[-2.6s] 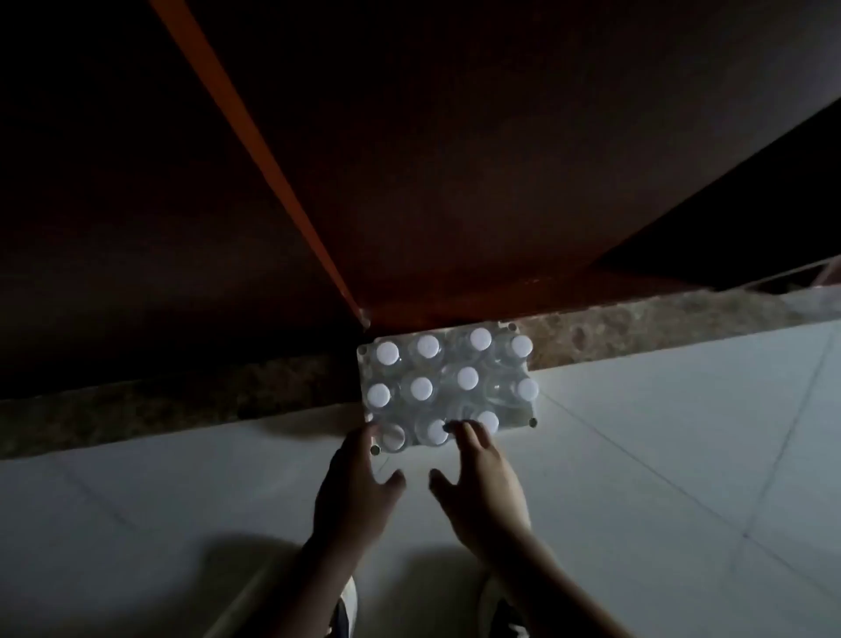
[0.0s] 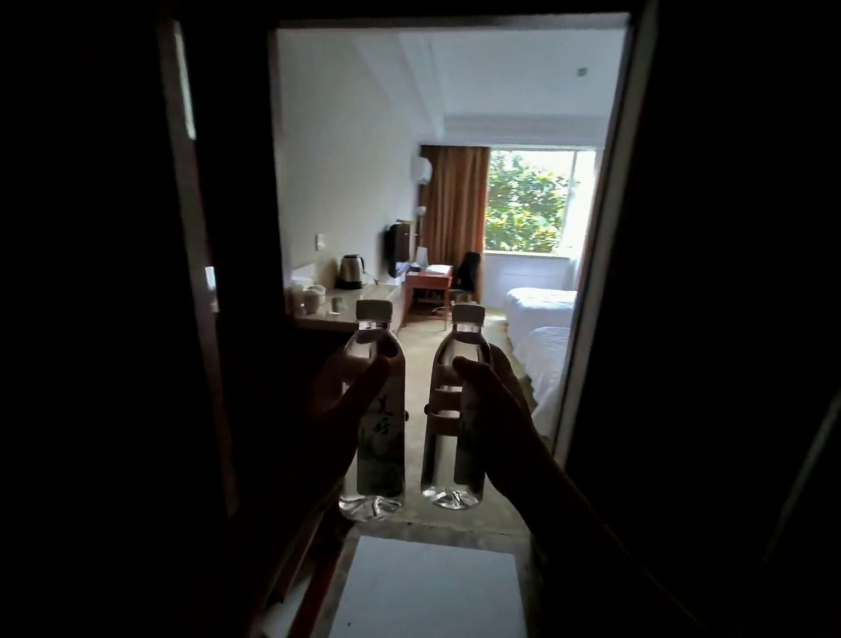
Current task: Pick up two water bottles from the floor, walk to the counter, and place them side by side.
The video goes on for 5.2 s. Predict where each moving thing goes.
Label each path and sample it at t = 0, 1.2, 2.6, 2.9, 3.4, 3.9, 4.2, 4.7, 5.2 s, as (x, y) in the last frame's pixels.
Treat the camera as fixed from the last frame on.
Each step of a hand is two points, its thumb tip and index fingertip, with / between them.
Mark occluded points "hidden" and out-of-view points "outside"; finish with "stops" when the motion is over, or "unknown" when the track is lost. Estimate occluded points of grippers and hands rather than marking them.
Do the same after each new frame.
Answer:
clear water bottle with white cap: (373, 410) (446, 278) (419, 251) (406, 254) (377, 268) (363, 282) (360, 291) (336, 283) (328, 282)
clear water bottle with white cap: (457, 408) (479, 279) (439, 252) (421, 258) (384, 264) (371, 276) (368, 282) (339, 281) (329, 280)
left hand: (396, 352)/(389, 359) (453, 259)/(453, 263) (420, 241)/(419, 245) (408, 246)/(404, 250) (381, 267)/(372, 264) (368, 284)/(357, 277) (370, 292)/(351, 294) (348, 289)/(338, 290) (339, 289)/(329, 288)
right hand: (444, 361)/(450, 347) (477, 259)/(478, 262) (440, 242)/(436, 242) (421, 248)/(417, 249) (385, 258)/(378, 258) (370, 275)/(367, 268) (371, 287)/(363, 277) (346, 288)/(341, 283) (337, 288)/(334, 285)

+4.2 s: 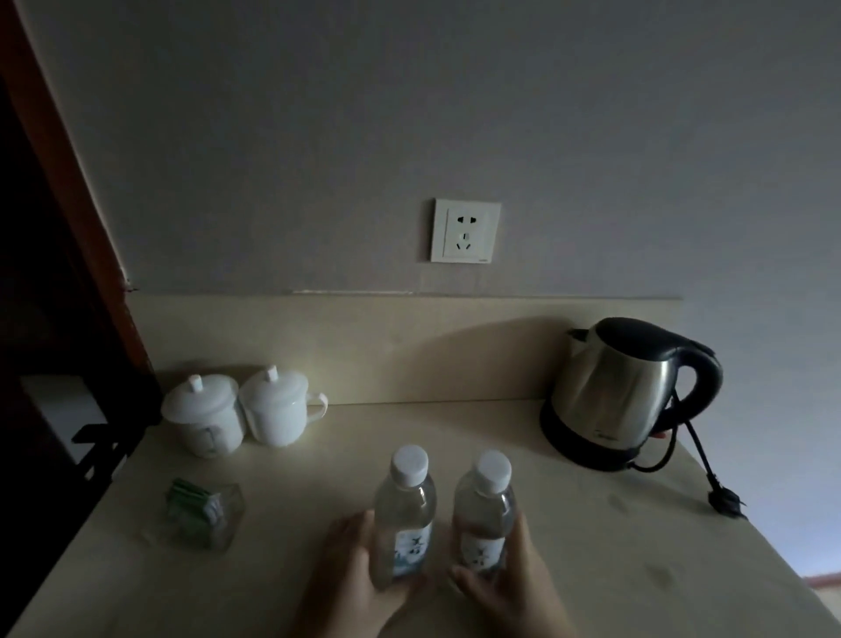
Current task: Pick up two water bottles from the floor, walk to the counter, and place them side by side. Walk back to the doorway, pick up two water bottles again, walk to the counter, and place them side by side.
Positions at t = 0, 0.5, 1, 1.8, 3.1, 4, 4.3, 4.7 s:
clear water bottle with white cap: (405, 518) (417, 405) (416, 379) (416, 370) hidden hidden hidden hidden
clear water bottle with white cap: (484, 520) (461, 398) (455, 373) (455, 368) hidden hidden hidden hidden
left hand: (430, 574)/(390, 492) (438, 455)/(413, 429) (438, 425)/(408, 401) (440, 418)/(411, 401) unknown
right hand: (446, 567)/(485, 476) (434, 445)/(458, 410) (435, 416)/(453, 397) (437, 410)/(454, 395) unknown

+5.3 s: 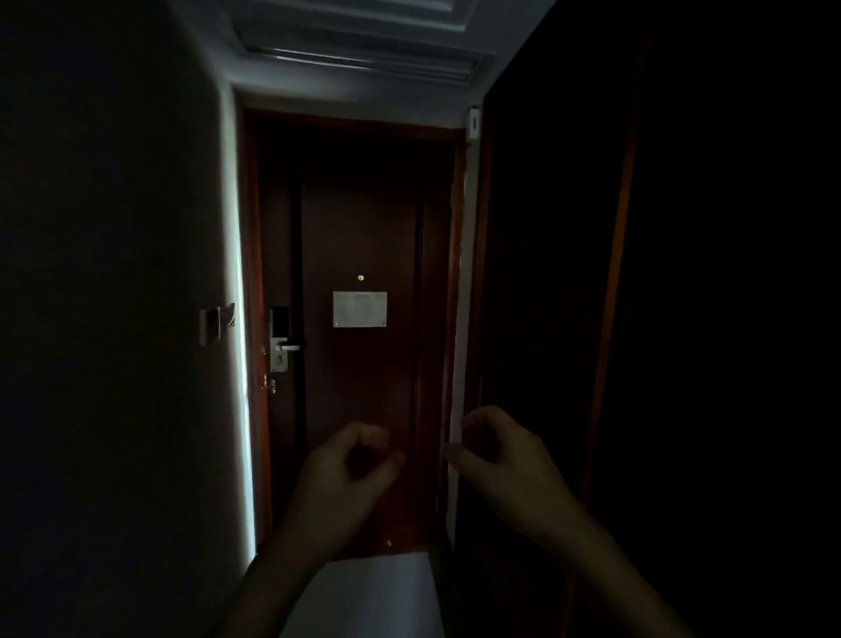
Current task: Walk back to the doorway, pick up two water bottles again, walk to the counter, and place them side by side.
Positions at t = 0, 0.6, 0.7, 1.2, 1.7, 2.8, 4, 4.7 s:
clear water bottle with white cap: hidden hidden hidden hidden outside outside outside (555, 473)
clear water bottle with white cap: hidden hidden hidden hidden outside outside outside (582, 498)
left hand: (398, 462)/(396, 444) (380, 391)/(381, 377) (382, 385)/(383, 369) (448, 430)/(451, 420) (501, 559)/(505, 556) outside outside (571, 471)/(585, 478)
right hand: (442, 444)/(451, 428) (408, 375)/(415, 362) (410, 372)/(416, 361) (482, 422)/(493, 420) (543, 571)/(552, 576) outside outside (584, 495)/(608, 496)

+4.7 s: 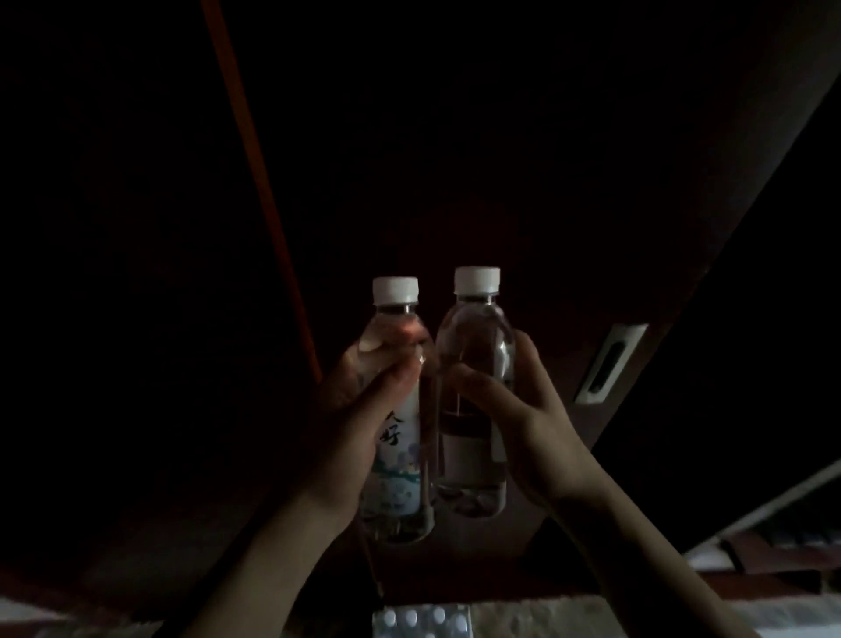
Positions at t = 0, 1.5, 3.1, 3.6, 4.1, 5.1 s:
clear water bottle with white cap: (396, 412) hidden hidden hidden hidden outside
clear water bottle with white cap: (474, 392) hidden hidden hidden hidden outside

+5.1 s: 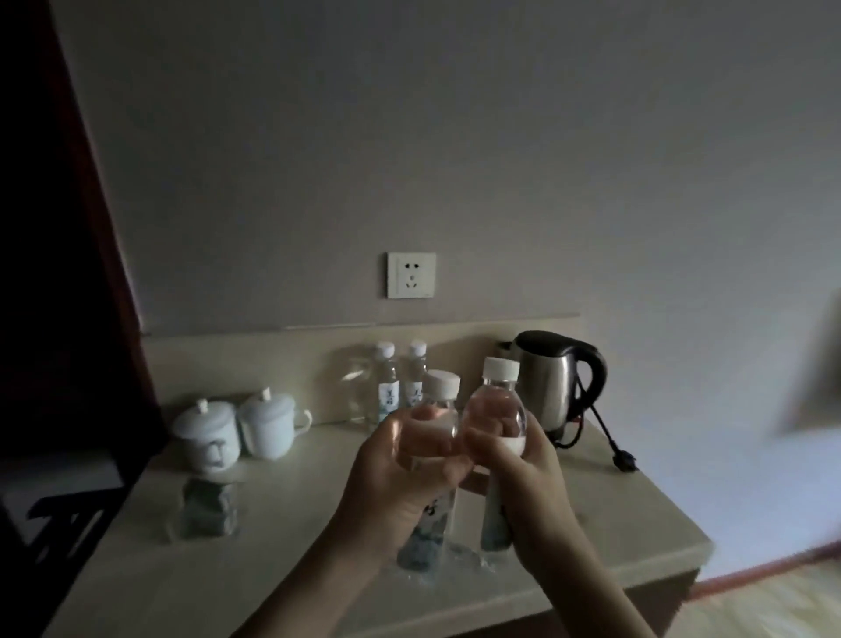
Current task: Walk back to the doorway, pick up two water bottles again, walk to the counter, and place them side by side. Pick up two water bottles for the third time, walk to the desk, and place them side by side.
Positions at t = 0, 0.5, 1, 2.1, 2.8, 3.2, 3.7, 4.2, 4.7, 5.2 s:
clear water bottle with white cap: (428, 471) (389, 438) (400, 448) (351, 388) (351, 387) (351, 389) (351, 389) hidden hidden hidden
clear water bottle with white cap: (490, 456) (439, 425) (446, 445) (448, 383) (444, 381) (442, 380) (442, 380) hidden hidden hidden
left hand: (470, 466)/(447, 420) (417, 445)/(399, 415) (419, 497)/(397, 456) (363, 429)/(347, 410) (364, 427)/(350, 409) (378, 442)/(347, 425) (118, 513)/(110, 534) unknown
right hand: (465, 437)/(468, 408) (421, 435)/(438, 409) (426, 494)/(440, 455) (436, 423)/(451, 395) (432, 420)/(442, 403) (433, 423)/(444, 398) (264, 413)/(271, 403) unknown

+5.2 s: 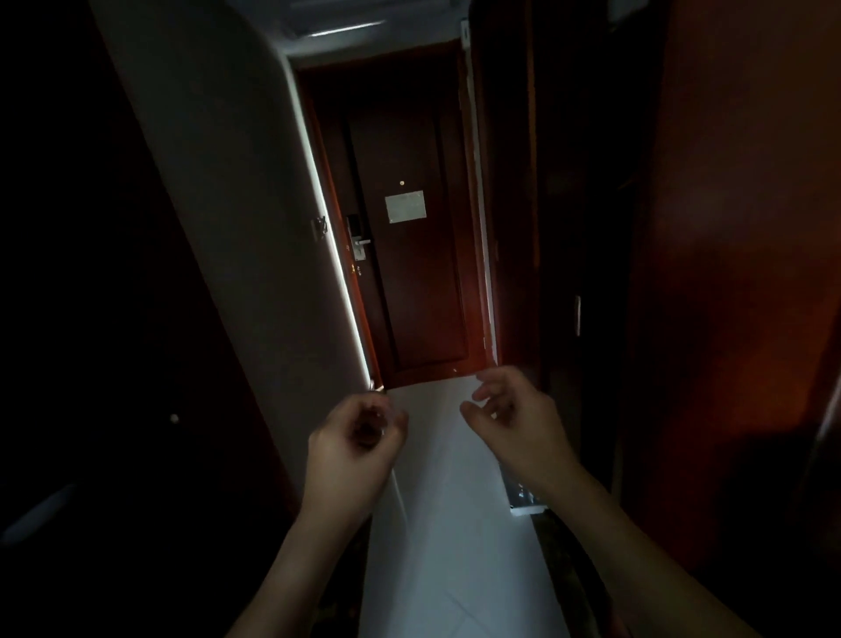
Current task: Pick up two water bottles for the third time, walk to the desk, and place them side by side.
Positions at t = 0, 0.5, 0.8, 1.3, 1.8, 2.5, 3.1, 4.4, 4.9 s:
clear water bottle with white cap: hidden hidden hidden hidden hidden (514, 429) (514, 429) (520, 480) (518, 425)
clear water bottle with white cap: hidden hidden hidden hidden hidden (513, 438) (513, 438) (524, 502) (523, 450)
left hand: (400, 419)/(397, 412) (396, 331)/(389, 323) (364, 296)/(359, 290) (396, 284)/(393, 277) (429, 257)/(425, 259) (493, 275)/(495, 272) (508, 329)/(510, 329) (518, 488)/(527, 484) (516, 433)/(523, 433)
right hand: (460, 406)/(472, 380) (429, 320)/(435, 304) (395, 283)/(402, 270) (413, 270)/(418, 264) (441, 255)/(444, 249) (510, 269)/(516, 265) (526, 324)/(532, 323) (515, 489)/(527, 494) (515, 438)/(525, 442)

